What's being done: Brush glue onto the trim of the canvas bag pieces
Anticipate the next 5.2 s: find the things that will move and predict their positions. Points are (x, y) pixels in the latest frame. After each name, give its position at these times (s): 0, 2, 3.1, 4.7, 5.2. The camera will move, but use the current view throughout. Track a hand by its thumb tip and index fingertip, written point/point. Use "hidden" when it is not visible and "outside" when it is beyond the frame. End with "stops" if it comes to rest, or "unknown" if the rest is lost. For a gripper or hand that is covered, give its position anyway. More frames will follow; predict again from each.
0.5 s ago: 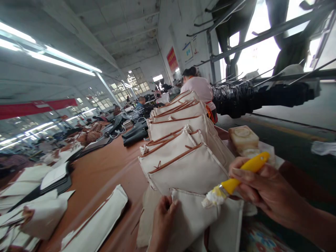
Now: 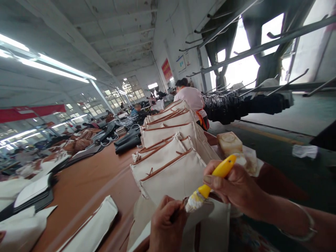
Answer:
yellow-handled glue brush: (211, 183) hidden (218, 178) (219, 215) (226, 191)
cream canvas bag with brown trim: (189, 230) (172, 212) (189, 218) outside outside
left hand: (188, 208)/(187, 214) (146, 162)/(160, 192) (190, 197)/(190, 192) (174, 237)/(165, 243) (51, 226)/(41, 230)

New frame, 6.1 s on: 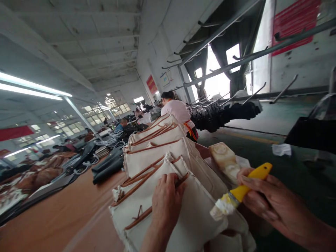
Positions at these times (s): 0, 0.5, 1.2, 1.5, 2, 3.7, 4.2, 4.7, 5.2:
yellow-handled glue brush: (243, 190) (240, 169) (235, 167) (235, 174) (259, 188) hidden (287, 161) (247, 165) (257, 180)
cream canvas bag with brown trim: (186, 217) (199, 222) (218, 236) (225, 239) outside hidden (188, 243) (193, 235) outside
left hand: (181, 184)/(178, 182) (192, 189)/(190, 190) (208, 208)/(206, 206) (212, 213)/(207, 208) (213, 241)/(220, 240) outside (171, 246)/(163, 250) (173, 217)/(167, 213) (186, 233)/(179, 222)
right hand: (243, 177)/(242, 185) (240, 161)/(239, 165) (230, 159)/(233, 166) (232, 169)/(233, 176) (251, 181)/(252, 189) unknown

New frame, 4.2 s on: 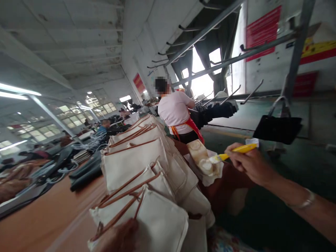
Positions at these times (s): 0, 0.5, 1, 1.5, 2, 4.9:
yellow-handled glue brush: (231, 153) (213, 159) (217, 170) (196, 183) (190, 187) (207, 175)
cream canvas bag with brown trim: (155, 228) (161, 221) (162, 246) outside outside outside
cream canvas bag with brown trim: (116, 211) (116, 211) (116, 211) (116, 211) (116, 211) (145, 238)
left hand: (142, 233)/(135, 239) (146, 210)/(142, 207) (154, 220)/(151, 213) (165, 227)/(168, 229) (169, 233)/(170, 234) (130, 226)/(131, 225)
right hand: (229, 152)/(228, 156) (210, 160)/(208, 161) (218, 173)/(216, 172) (195, 173)/(197, 177) (184, 180)/(187, 186) (206, 162)/(208, 173)

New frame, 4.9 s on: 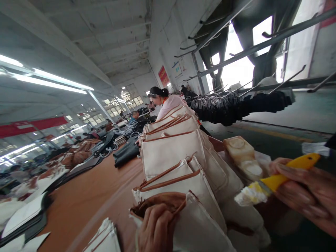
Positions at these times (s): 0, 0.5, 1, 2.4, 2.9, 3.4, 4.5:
yellow-handled glue brush: (277, 181) (293, 185) (260, 184) (264, 197) (277, 206) (284, 220) outside
cream canvas bag with brown trim: (192, 230) (192, 225) (201, 237) outside outside hidden outside
left hand: (172, 211)/(173, 211) (182, 189)/(182, 185) (190, 197)/(194, 187) (221, 218)/(218, 219) outside unknown
right hand: (277, 163)/(278, 178) (298, 171)/(311, 194) (261, 176)/(257, 179) (261, 189)/(259, 194) (271, 192)/(270, 198) (283, 207)/(282, 214) outside

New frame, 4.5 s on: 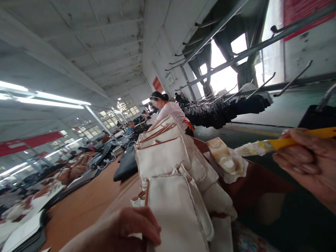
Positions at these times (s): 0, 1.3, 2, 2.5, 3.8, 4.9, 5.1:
yellow-handled glue brush: (286, 142) (192, 167) (201, 156) (205, 160) (215, 162) (209, 168) (219, 161)
cream canvas bag with brown trim: (173, 213) (191, 212) (207, 217) (210, 222) (106, 227) hidden hidden
cream canvas bag with brown trim: (200, 206) (200, 206) (200, 206) (200, 206) (171, 209) (190, 202) (191, 203)
left hand: (148, 244)/(156, 242) (179, 196)/(179, 195) (188, 207)/(191, 206) (195, 209)/(190, 216) (171, 194)/(172, 190) (194, 191)/(197, 194) (194, 190)/(196, 190)
right hand: (287, 135)/(288, 140) (189, 160)/(191, 164) (197, 151)/(199, 156) (199, 154)/(203, 159) (216, 154)/(225, 165) (206, 164)/(208, 168) (217, 157)/(217, 161)

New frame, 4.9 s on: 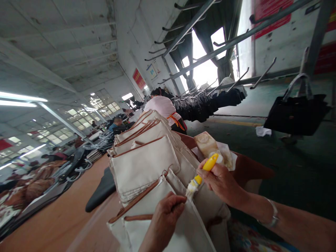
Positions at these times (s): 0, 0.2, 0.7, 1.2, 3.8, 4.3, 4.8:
yellow-handled glue brush: (202, 175) (213, 165) (218, 181) (211, 172) (237, 147) (222, 151) (228, 159)
cream canvas bag with brown trim: (181, 231) (184, 231) (184, 232) (190, 237) hidden (171, 220) (169, 233)
left hand: (185, 204)/(189, 207) (185, 202)/(187, 201) (183, 202)/(188, 206) (189, 212)/(191, 214) unknown
right hand: (198, 170)/(200, 174) (210, 161)/(210, 164) (215, 177)/(216, 181) (206, 167)/(208, 172) (236, 145)/(234, 149) (220, 153)/(218, 155) (227, 159)/(227, 161)

